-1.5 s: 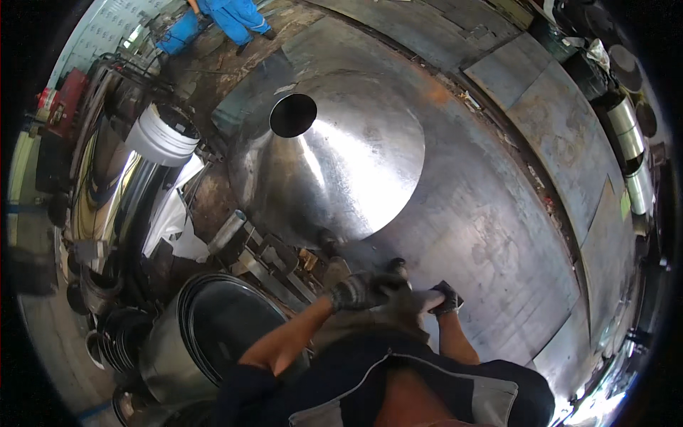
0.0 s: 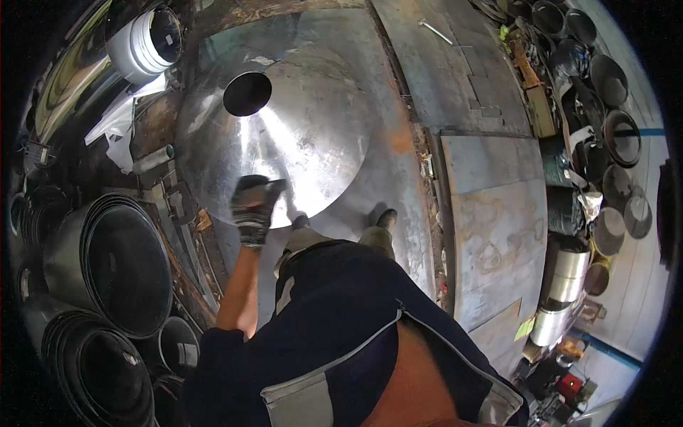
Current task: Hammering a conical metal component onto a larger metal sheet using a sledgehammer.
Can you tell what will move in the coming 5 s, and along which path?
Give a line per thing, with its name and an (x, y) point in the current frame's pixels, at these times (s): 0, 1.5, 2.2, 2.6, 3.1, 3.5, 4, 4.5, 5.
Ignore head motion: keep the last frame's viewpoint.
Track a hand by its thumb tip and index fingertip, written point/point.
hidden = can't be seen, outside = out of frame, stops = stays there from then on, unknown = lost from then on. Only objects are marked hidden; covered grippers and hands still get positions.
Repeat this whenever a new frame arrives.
long-handled sledgehammer: (273, 190) (382, 254) (388, 222) (381, 218) (376, 232) (384, 231) (381, 240) (383, 232) (385, 221)
large shiny metal cone: (269, 136) (269, 136) (269, 136) (269, 136) (301, 145) (295, 143) (298, 135) (297, 145) (311, 143)
left hand: (281, 188)/(267, 184) (375, 284)/(387, 282) (396, 241)/(397, 246) (391, 241)/(396, 247) (394, 265)/(389, 269) (406, 262)/(402, 266) (413, 271)/(409, 278) (402, 259)/(396, 262) (404, 251)/(400, 255)
right hand: (416, 286)/(411, 290) (459, 96)/(457, 96) (423, 53)/(427, 53) (314, 92)/(305, 85) (267, 109)/(256, 94) (268, 104)/(258, 99) (300, 111)/(303, 100) (297, 117)/(296, 106) (330, 111)/(320, 106)

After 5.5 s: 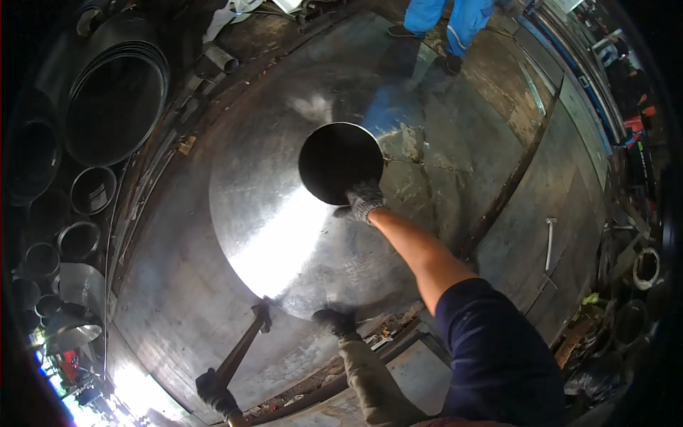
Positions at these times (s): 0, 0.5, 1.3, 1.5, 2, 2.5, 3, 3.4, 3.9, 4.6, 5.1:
long-handled sledgehammer: (240, 349) (240, 363) (272, 425) outside (494, 407) (534, 367) (541, 322) (567, 294) (576, 264) (572, 212) (579, 104)
left hand: (214, 373)/(212, 375) (238, 396)/(231, 375) outside outside unknown
right hand: (338, 213)/(349, 189) (463, 357)/(472, 353) (453, 360)/(449, 357) (436, 371)/(425, 368) (495, 301)/(483, 308) (566, 320)/(562, 329) (561, 311)/(557, 316) (571, 277)/(567, 282) (583, 217)/(579, 223) (556, 146)/(552, 156) (543, 47)/(543, 54)

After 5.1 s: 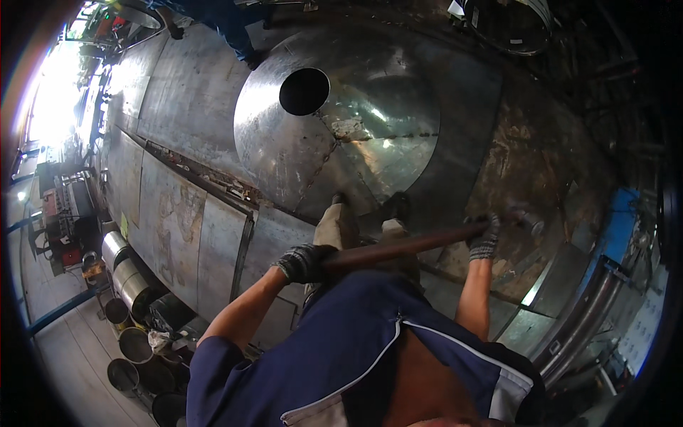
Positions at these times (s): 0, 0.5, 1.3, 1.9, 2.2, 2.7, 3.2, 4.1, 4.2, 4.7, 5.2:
long-handled sledgehammer: (416, 244) (448, 69) (405, 199) (531, 158) (460, 54) (404, 184) (496, 220) (427, 145) (439, 196) (504, 215) (436, 118)
left hand: (329, 279)/(333, 255) (409, 159)/(392, 138) (379, 275)/(366, 262) (463, 167)/(467, 152) (419, 106)/(410, 93) (396, 261)/(378, 252) (437, 220)/(443, 208) (403, 199)/(393, 184) (404, 258)/(388, 246) (436, 205)/(439, 194) (418, 157)/(410, 150)
right hand: (491, 210)/(483, 211) (458, 37)/(450, 21) (420, 150)/(417, 157) (589, 147)/(579, 137) (460, 47)/(453, 44) (407, 143)/(406, 150) (549, 215)/(541, 215) (433, 125)/(427, 130) (458, 158)/(453, 163) (550, 218)/(543, 212) (422, 127)/(421, 129)

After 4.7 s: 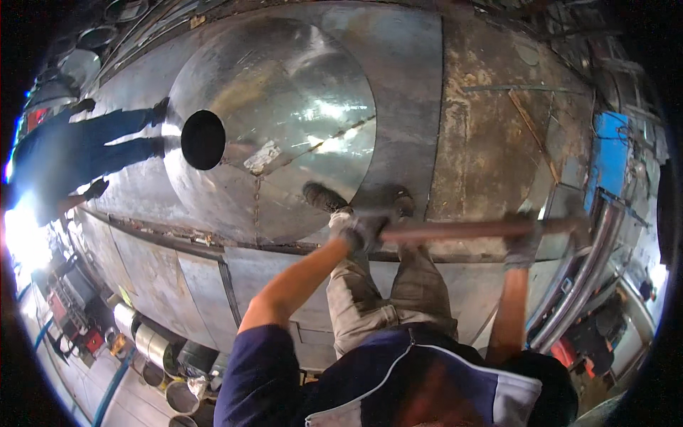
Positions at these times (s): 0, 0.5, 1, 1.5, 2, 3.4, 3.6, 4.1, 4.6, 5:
long-handled sledgehammer: (470, 230) (361, 111) (339, 244) (449, 218) (348, 147) (337, 172) (360, 215) (402, 286) (403, 188) (348, 226)
left hand: (380, 241)/(382, 222) (350, 171)/(340, 162) (351, 346)/(337, 341) (380, 264)/(380, 244) (332, 215)/(324, 203) (322, 237)/(314, 221) (325, 281)/(316, 266) (343, 295)/(341, 279) (349, 218)/(345, 200) (316, 308)/(302, 293)
right hand: (533, 214)/(524, 207) (347, 128)/(348, 129) (329, 212)/(332, 218) (495, 179)/(484, 173) (343, 158)/(339, 161) (337, 181)/(339, 184) (371, 182)/(365, 184) (471, 266)/(462, 260) (424, 177)/(418, 172) (357, 198)/(353, 201)

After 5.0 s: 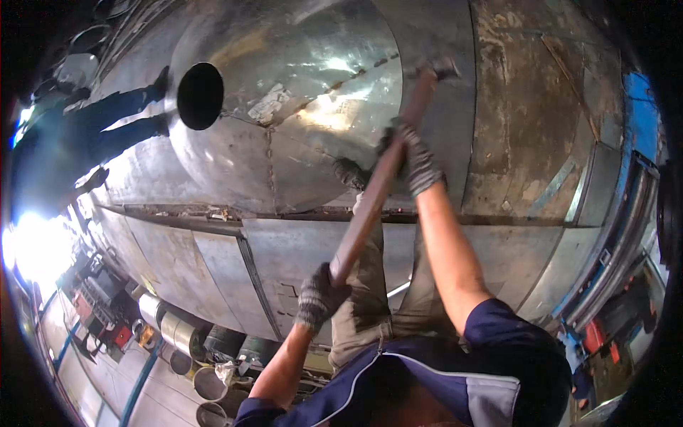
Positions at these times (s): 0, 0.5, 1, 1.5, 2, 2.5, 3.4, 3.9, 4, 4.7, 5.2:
long-handled sledgehammer: (386, 171) (466, 266) (469, 154) (414, 228) (503, 239) (312, 145) (384, 84) outside outside (469, 97) hidden
left hand: (348, 284)/(329, 265) (395, 296)/(394, 272) (403, 172)/(403, 154) (369, 295)/(355, 277) (400, 249)/(405, 226) (312, 232)/(299, 218) (346, 228)/(330, 201) outside (367, 35)/(347, 36) (376, 165)/(367, 145) outside
right hand: (395, 133)/(390, 139) (534, 229)/(524, 227) (484, 145)/(475, 139) (446, 165)/(438, 170) (576, 222)/(567, 205) (312, 156)/(314, 164) (391, 34)/(389, 50) outside outside (527, 44)/(529, 51) unknown

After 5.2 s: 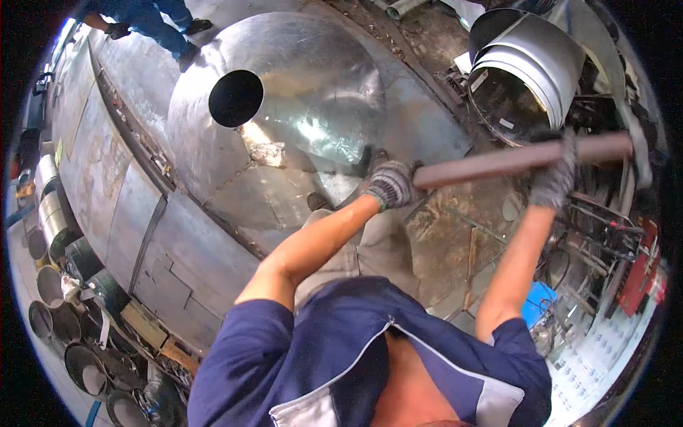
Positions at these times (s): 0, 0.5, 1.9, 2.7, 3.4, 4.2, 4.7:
long-handled sledgehammer: (512, 160) (372, 112) (402, 166) (348, 10) (367, 227) (300, 8) (395, 156)
left hand: (419, 192)/(413, 173) (371, 171)/(357, 168) (383, 243)/(368, 237) (348, 73)/(336, 71) (385, 290)/(369, 300) (309, 91)/(294, 85) (410, 224)/(384, 219)
right hand: (559, 138)/(544, 133) (366, 108)/(363, 117) (411, 101)/(407, 111) (338, 24)/(340, 30) (351, 177)/(356, 185) (295, 5)/(295, 11) (375, 86)/(372, 95)

